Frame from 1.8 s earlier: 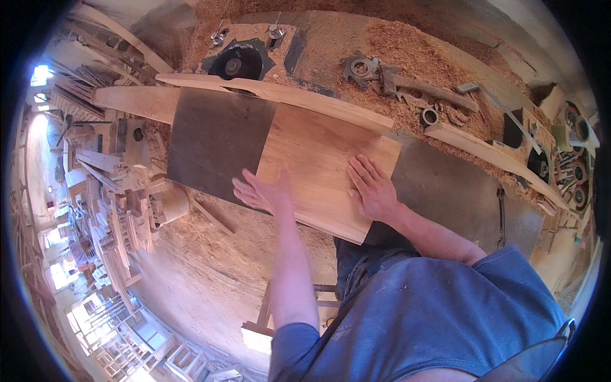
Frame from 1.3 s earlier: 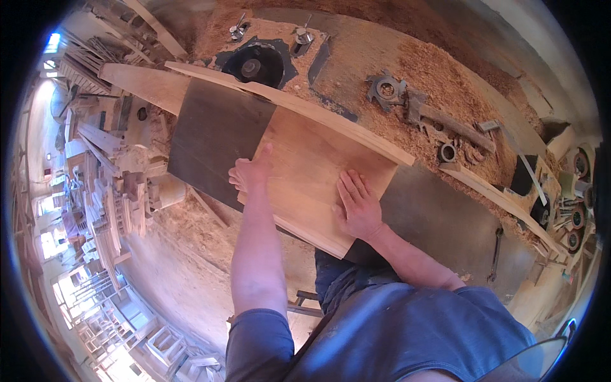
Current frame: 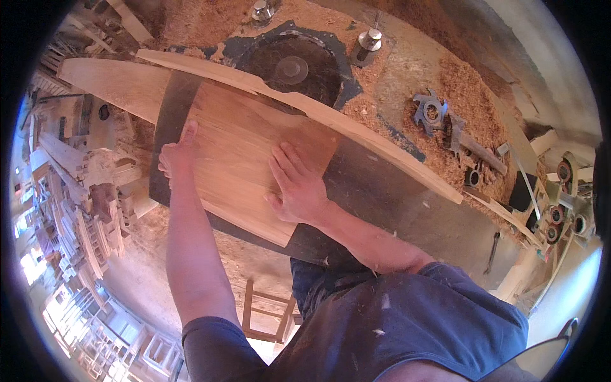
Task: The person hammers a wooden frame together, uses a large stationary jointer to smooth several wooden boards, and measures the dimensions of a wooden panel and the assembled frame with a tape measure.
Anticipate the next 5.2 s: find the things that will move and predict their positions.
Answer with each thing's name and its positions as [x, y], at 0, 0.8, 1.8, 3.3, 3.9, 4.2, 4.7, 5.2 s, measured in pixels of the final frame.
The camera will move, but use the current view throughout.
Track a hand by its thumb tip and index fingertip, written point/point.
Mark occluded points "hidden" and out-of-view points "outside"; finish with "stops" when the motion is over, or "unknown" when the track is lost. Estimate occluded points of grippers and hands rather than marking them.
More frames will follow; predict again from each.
brown wooden panel: [253, 160] [214, 151] [310, 268] [365, 320] [374, 342] stops
yellow tape measure: hidden hidden [337, 338] [337, 338] [363, 345] [396, 350] [364, 363] [353, 361]
left hand: [195, 125]/[176, 149] [159, 131]/[141, 151] [277, 322]/[273, 311] [403, 343]/[397, 334] [394, 338]/[393, 333] [397, 338]/[393, 338] [409, 349]/[406, 348] [403, 339]/[401, 337]
right hand: [273, 197]/[274, 162] [215, 183]/[213, 150] [364, 273]/[359, 258] [338, 328]/[325, 328] [372, 339]/[359, 335] [406, 345]/[394, 343] [356, 344]/[354, 342] [346, 348]/[343, 347]

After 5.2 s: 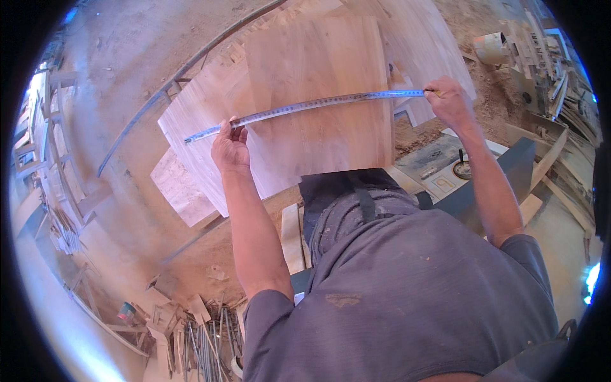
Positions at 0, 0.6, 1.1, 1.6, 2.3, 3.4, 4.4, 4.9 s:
yellow tape measure: [435, 93] [478, 112] [438, 103] [420, 101] [389, 76] [391, 63] stops
left hand: [222, 122]/[225, 120] [121, 181]/[123, 180] [228, 121]/[230, 122] [264, 139]/[262, 136] [256, 134]/[255, 136] [259, 120]/[258, 115] [260, 121]/[258, 115] [257, 126]/[253, 118]
right hand: [428, 93]/[428, 90] [465, 108]/[462, 104] [430, 101]/[428, 99] [416, 99]/[414, 97] [388, 75]/[385, 74] [394, 63]/[391, 60] [393, 59]/[389, 57] [388, 61]/[385, 62]

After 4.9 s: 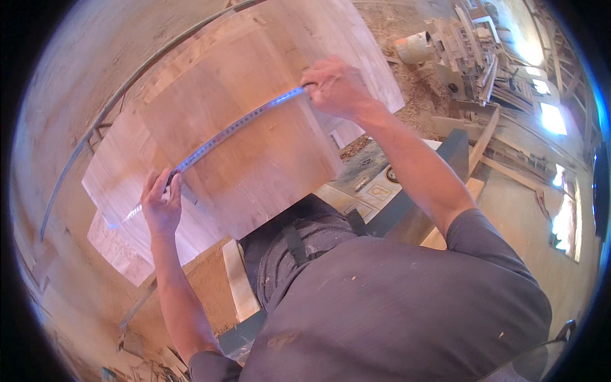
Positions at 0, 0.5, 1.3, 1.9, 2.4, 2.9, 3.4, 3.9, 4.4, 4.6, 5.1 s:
yellow tape measure: [313, 89] [307, 90] [304, 90] [301, 90] [300, 91] [301, 92] [305, 91] [304, 92] [320, 85] stops
right hand: [309, 86]/[306, 87] [308, 88]/[306, 88] [306, 92]/[305, 89] [307, 92]/[304, 89] [307, 93]/[305, 89] [309, 94]/[306, 90] [310, 90]/[310, 88] [308, 91]/[308, 88] [318, 85]/[318, 82] stops

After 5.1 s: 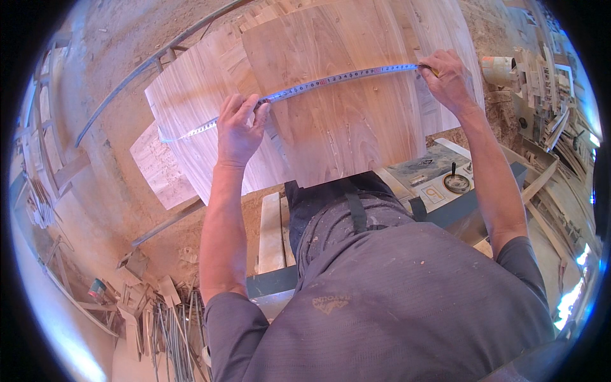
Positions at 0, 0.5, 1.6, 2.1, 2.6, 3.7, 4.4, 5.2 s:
yellow tape measure: [430, 69] [430, 68] [423, 71] [417, 70] [416, 70] [449, 134] [450, 180] [440, 63]
left hand: [265, 107]/[258, 99] [264, 106]/[259, 98] [253, 112]/[249, 102] [249, 113]/[245, 104] [249, 112]/[246, 104] [335, 137]/[337, 123] [295, 167]/[280, 154] [283, 154]/[284, 157]
right hand: [423, 68]/[422, 66] [424, 68]/[423, 66] [417, 71]/[415, 72] [416, 72]/[415, 71] [418, 72]/[415, 71] [428, 129]/[425, 124] [438, 163]/[435, 165] [438, 76]/[437, 72]

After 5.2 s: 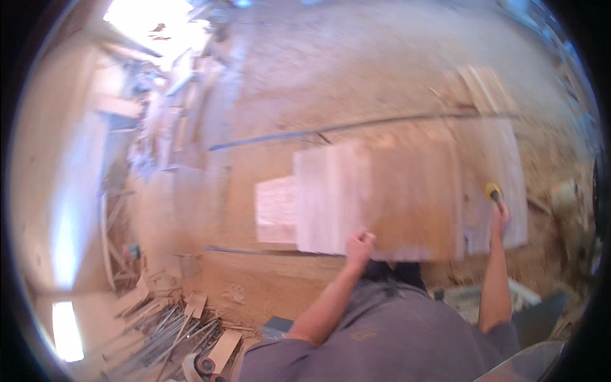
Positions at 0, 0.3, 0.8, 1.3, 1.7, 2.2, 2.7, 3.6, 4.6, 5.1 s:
brown wooden panel: [412, 201] [417, 202] [410, 213] [401, 234] [378, 223] [378, 224] [323, 216] [332, 186] stops
yellow tape measure: [493, 192] [491, 194] [491, 194] [491, 194] [491, 194] [491, 194] [491, 194] [485, 190] [305, 218] [174, 257]
left hand: [370, 237]/[369, 240] [376, 232]/[373, 226] [371, 227]/[372, 231] [366, 239]/[374, 244] [333, 248]/[343, 245] [323, 245]/[329, 261] [292, 239]/[303, 247] [259, 261]/[262, 259] [230, 298]/[231, 296] [208, 327]/[211, 326]
right hand: [494, 205]/[494, 202] [470, 237]/[465, 240] [448, 253]/[447, 245] [438, 279]/[441, 264] [425, 269]/[426, 248] [423, 267]/[418, 249] [371, 246]/[370, 235] [480, 201]/[486, 192] [307, 206]/[306, 202] [176, 259]/[176, 255]

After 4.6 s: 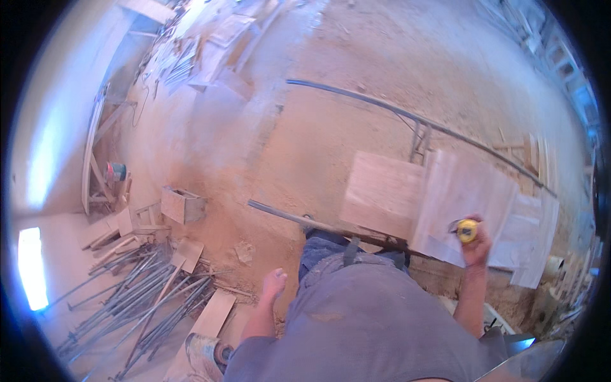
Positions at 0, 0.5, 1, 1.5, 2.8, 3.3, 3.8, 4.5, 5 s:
yellow tape measure: [467, 230] [232, 219] [286, 183] [298, 158] outside outside outside outside outside
left hand: [284, 275]/[280, 270] [243, 308]/[247, 306] [210, 269]/[214, 269] [205, 102]/[213, 101] outside [252, 6]/[250, 10] [249, 6]/[247, 11] [245, 9]/[245, 11] [244, 5]/[244, 8]
right hand: [482, 224]/[472, 215] [236, 223]/[229, 213] [280, 174]/[280, 174] [300, 147]/[301, 149] outside outside outside outside outside

